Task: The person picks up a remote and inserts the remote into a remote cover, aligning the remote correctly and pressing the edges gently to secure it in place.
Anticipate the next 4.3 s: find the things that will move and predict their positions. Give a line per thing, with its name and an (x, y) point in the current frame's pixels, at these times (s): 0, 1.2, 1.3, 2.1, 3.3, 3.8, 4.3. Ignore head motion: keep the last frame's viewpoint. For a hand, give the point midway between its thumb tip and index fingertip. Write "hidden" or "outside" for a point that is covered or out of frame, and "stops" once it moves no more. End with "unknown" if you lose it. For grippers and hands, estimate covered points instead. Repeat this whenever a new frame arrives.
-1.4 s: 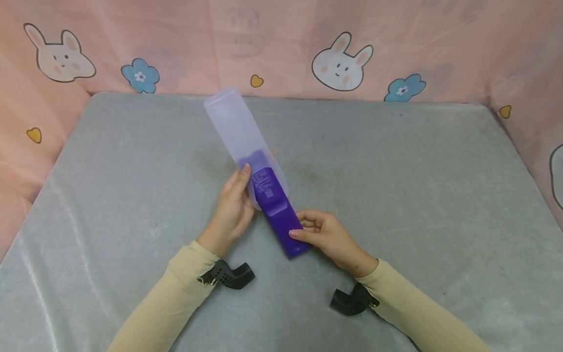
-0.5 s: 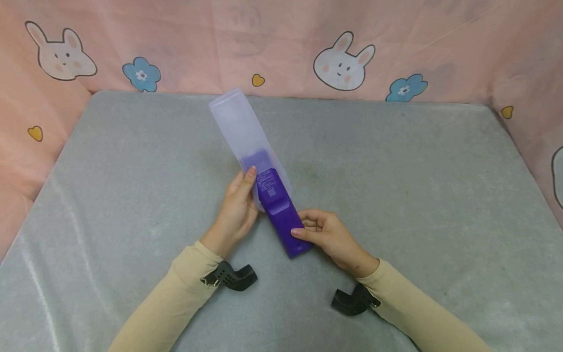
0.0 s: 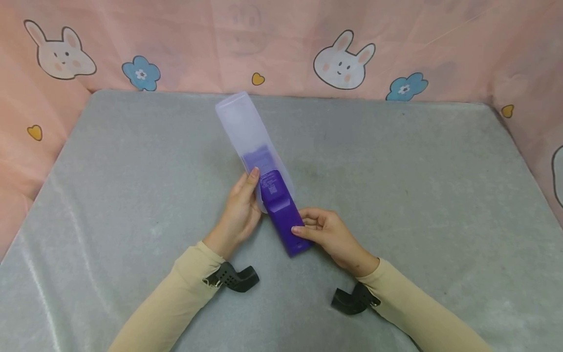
purple remote control: (276, 200) (277, 199) (278, 199) (279, 196) (273, 188) stops

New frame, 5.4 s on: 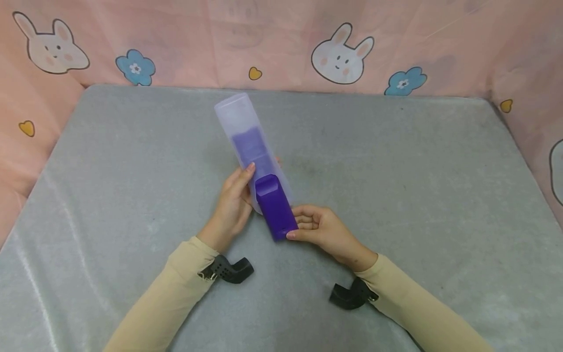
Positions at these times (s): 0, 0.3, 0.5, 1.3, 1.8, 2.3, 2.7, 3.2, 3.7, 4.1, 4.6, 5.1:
purple remote control: (265, 184) (266, 185) (267, 185) (269, 182) (269, 180) (265, 178) (266, 177) (268, 175) (268, 173) (269, 171) (272, 170) (274, 168)
translucent silicone remote cover: (252, 154) (253, 155) (255, 155) (259, 158) (261, 159) (257, 156) (259, 156) (261, 157) (263, 157) (266, 160) (270, 162) (273, 165)
left hand: (269, 160) (273, 162) (276, 163) (279, 166) (283, 171) (275, 164) (278, 164) (280, 167) (283, 169) (286, 171) (289, 175) (292, 178)
right hand: (293, 226) (294, 227) (294, 227) (295, 225) (298, 219) (298, 223) (297, 224) (297, 223) (298, 221) (298, 219) (299, 218) (300, 215)

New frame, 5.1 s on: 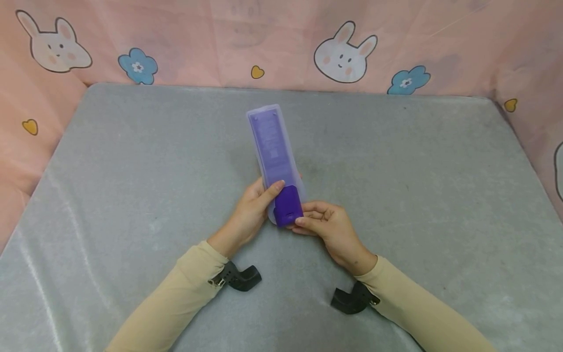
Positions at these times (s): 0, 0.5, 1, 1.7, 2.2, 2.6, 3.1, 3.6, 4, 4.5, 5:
purple remote control: (276, 167) (271, 171) (274, 171) (275, 171) (276, 171) (276, 171) (271, 169) (276, 172) (281, 177) (282, 179) (282, 181)
translucent silicone remote cover: (275, 164) (270, 168) (273, 168) (275, 168) (276, 168) (276, 169) (271, 167) (275, 170) (280, 174) (281, 176) (282, 180)
right hand: (302, 215) (301, 218) (303, 219) (301, 220) (302, 218) (302, 217) (315, 205) (315, 204) (316, 205) (316, 206) (316, 209)

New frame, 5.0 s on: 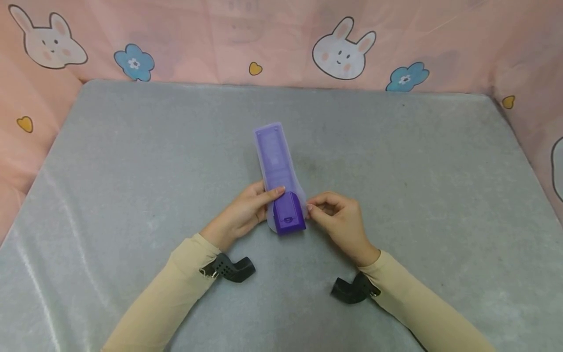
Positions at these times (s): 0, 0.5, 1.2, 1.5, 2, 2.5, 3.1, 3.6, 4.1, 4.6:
purple remote control: (281, 179) (275, 174) (292, 188) (293, 189) (295, 178) (300, 176) (305, 173) (305, 177) stops
translucent silicone remote cover: (281, 178) (275, 173) (292, 187) (293, 188) (295, 177) (300, 176) (305, 173) (305, 177) stops
left hand: (293, 186) (289, 181) (305, 200) (305, 201) (307, 195) (305, 195) (299, 204) (297, 203) (299, 204) (293, 210)
right hand: (314, 207) (314, 208) (313, 194) (304, 190) (307, 177) (313, 175) (317, 172) stops

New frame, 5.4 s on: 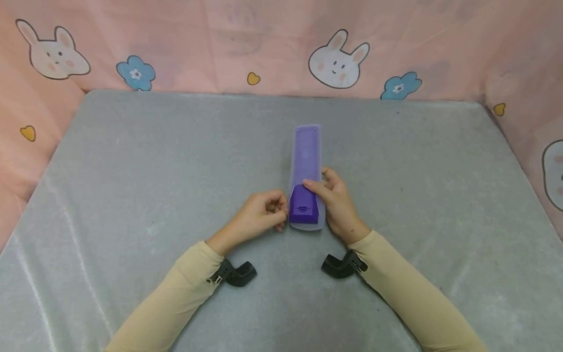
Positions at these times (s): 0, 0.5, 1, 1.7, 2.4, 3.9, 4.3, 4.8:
purple remote control: (306, 177) (306, 175) (305, 172) (302, 173) (284, 158) (272, 167) (272, 168) (274, 153)
translucent silicone remote cover: (306, 178) (307, 177) (306, 174) (302, 174) (284, 158) (272, 169) (273, 170) (274, 153)
left hand: (294, 215) (295, 219) (299, 214) (303, 201) (295, 189) (285, 186) stops
right hand: (315, 176) (314, 174) (314, 176) (310, 177) (311, 177) (300, 195) stops

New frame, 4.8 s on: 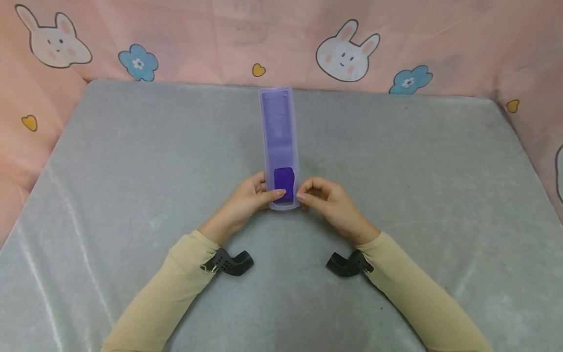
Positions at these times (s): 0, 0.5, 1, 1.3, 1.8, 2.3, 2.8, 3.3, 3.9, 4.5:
purple remote control: (280, 149) (311, 165) (312, 177) (312, 177) (312, 176) (311, 178) (311, 185) (309, 183) (305, 182) (297, 182)
translucent silicone remote cover: (280, 149) (311, 165) (312, 177) (312, 177) (312, 176) (312, 178) (312, 185) (309, 183) (305, 182) (296, 181)
left hand: (292, 186) (306, 201) (309, 204) (310, 204) (309, 200) (306, 197) (308, 203) (309, 197) (308, 199) (301, 194)
right hand: (305, 196) (320, 170) (319, 173) (318, 174) (328, 169) (330, 170) (323, 171) (321, 170) (319, 173) (318, 176)

